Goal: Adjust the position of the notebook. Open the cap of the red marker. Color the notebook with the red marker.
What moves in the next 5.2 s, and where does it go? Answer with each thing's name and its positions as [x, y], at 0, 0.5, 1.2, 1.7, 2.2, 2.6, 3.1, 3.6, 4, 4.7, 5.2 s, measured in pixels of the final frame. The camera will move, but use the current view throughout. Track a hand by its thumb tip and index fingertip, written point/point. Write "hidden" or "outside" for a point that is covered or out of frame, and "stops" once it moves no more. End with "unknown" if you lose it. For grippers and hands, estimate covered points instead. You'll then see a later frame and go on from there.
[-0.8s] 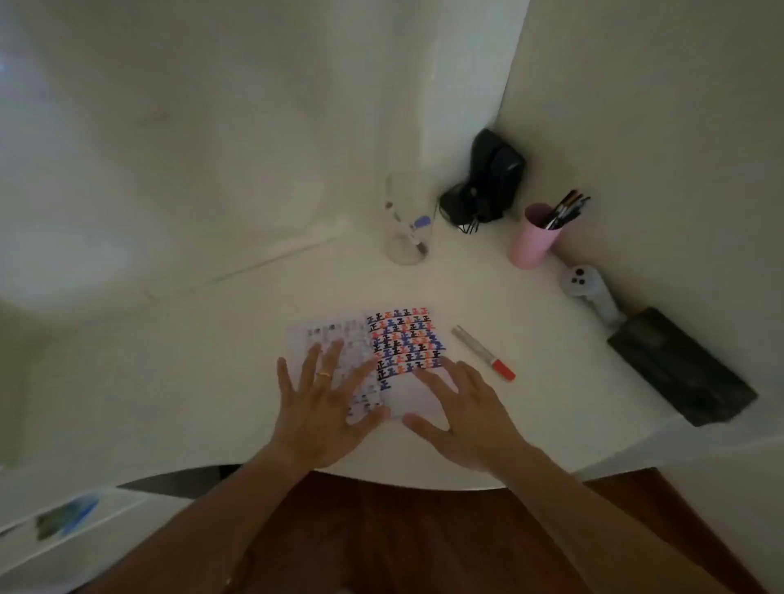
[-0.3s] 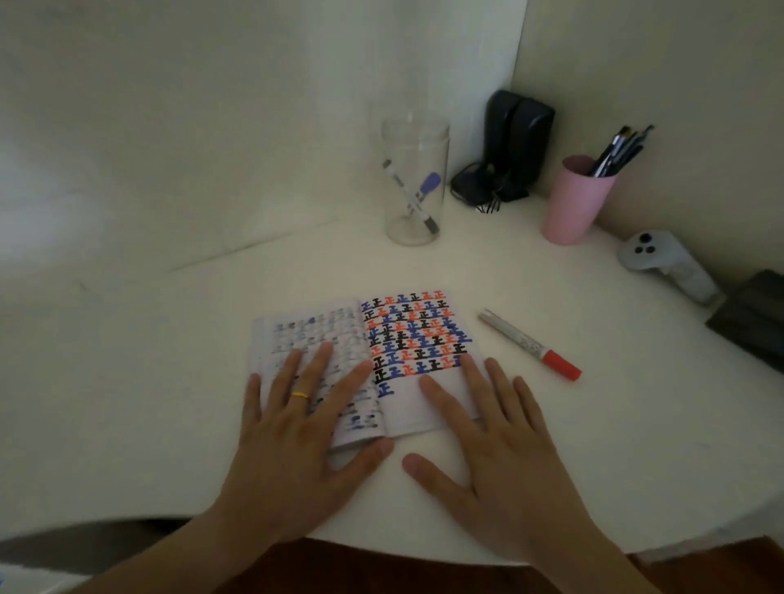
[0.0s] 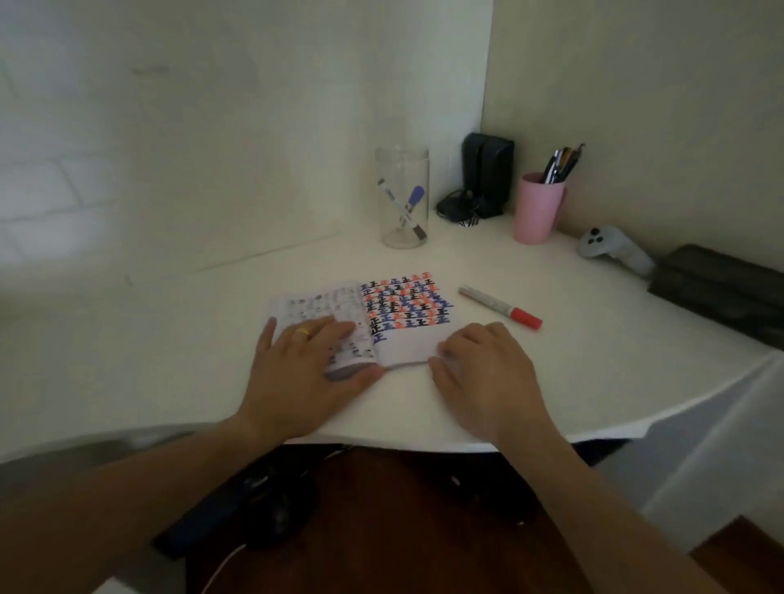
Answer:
red marker: [497, 306] [497, 306] [418, 260] [416, 257] [445, 241] [456, 242] [450, 295] [441, 305] stops
red marker cap: [526, 318] [526, 318] [427, 292] [380, 276] [378, 267] [372, 298] [381, 307] stops
left hand: [378, 374]/[354, 332] [367, 372]/[361, 357] [379, 299]/[390, 281] [382, 269]/[384, 268] [371, 262]/[375, 282] [377, 299]/[380, 295] [378, 308]/[386, 301] stops
right hand: [435, 358]/[443, 358] [437, 360]/[449, 359] [416, 265]/[412, 239] [393, 257]/[390, 263] [428, 231]/[421, 248] [432, 244]/[422, 244] [403, 310]/[409, 307] [399, 319]/[398, 317] [399, 320]/[399, 317] [398, 314]/[399, 314] [399, 324]/[398, 321]

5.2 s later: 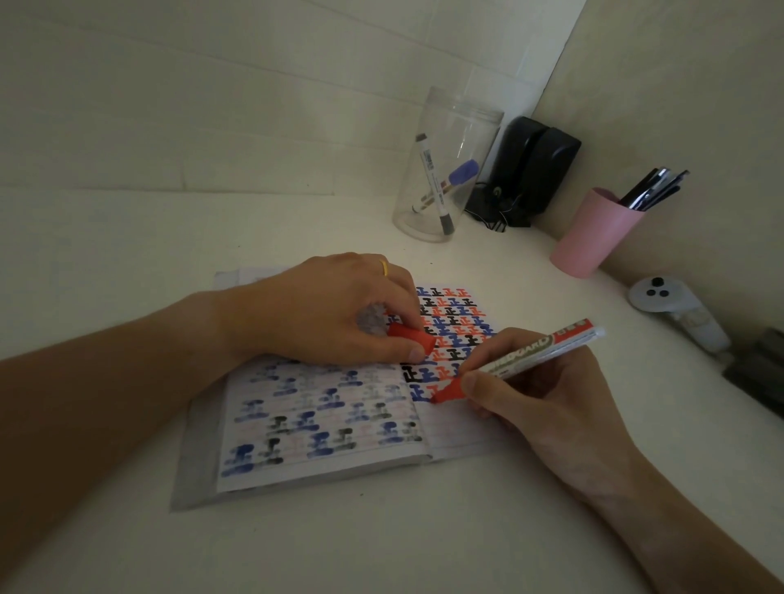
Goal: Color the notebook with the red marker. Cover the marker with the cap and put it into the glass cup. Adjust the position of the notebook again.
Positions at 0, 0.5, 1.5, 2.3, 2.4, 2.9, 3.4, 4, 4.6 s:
open notebook: [381, 382] [381, 382] [381, 382] [381, 382] [381, 382] [381, 382] [381, 382] [381, 382] [383, 360]
red marker: [519, 361] [549, 313] [469, 263] [433, 297] [432, 305] [504, 141] [465, 121] [456, 174] [456, 174]
red marker cap: [413, 339] [414, 336] [409, 250] [419, 236] [416, 247] [546, 95] [496, 86] [476, 140] [476, 140]
left hand: [428, 352]/[431, 330] [434, 342]/[429, 328] [400, 251]/[411, 231] [405, 235]/[408, 173] [401, 241]/[411, 187] [363, 222]/[363, 206] [362, 230]/[358, 212] [384, 267]/[360, 278] [412, 527]/[359, 396]
right hand: [460, 380]/[464, 378] [499, 317]/[505, 314] [480, 251]/[467, 246] [440, 285]/[444, 254] [444, 289]/[454, 225] [517, 126]/[546, 83] [492, 89]/[501, 65] [496, 233]/[504, 252] [506, 473]/[515, 418]

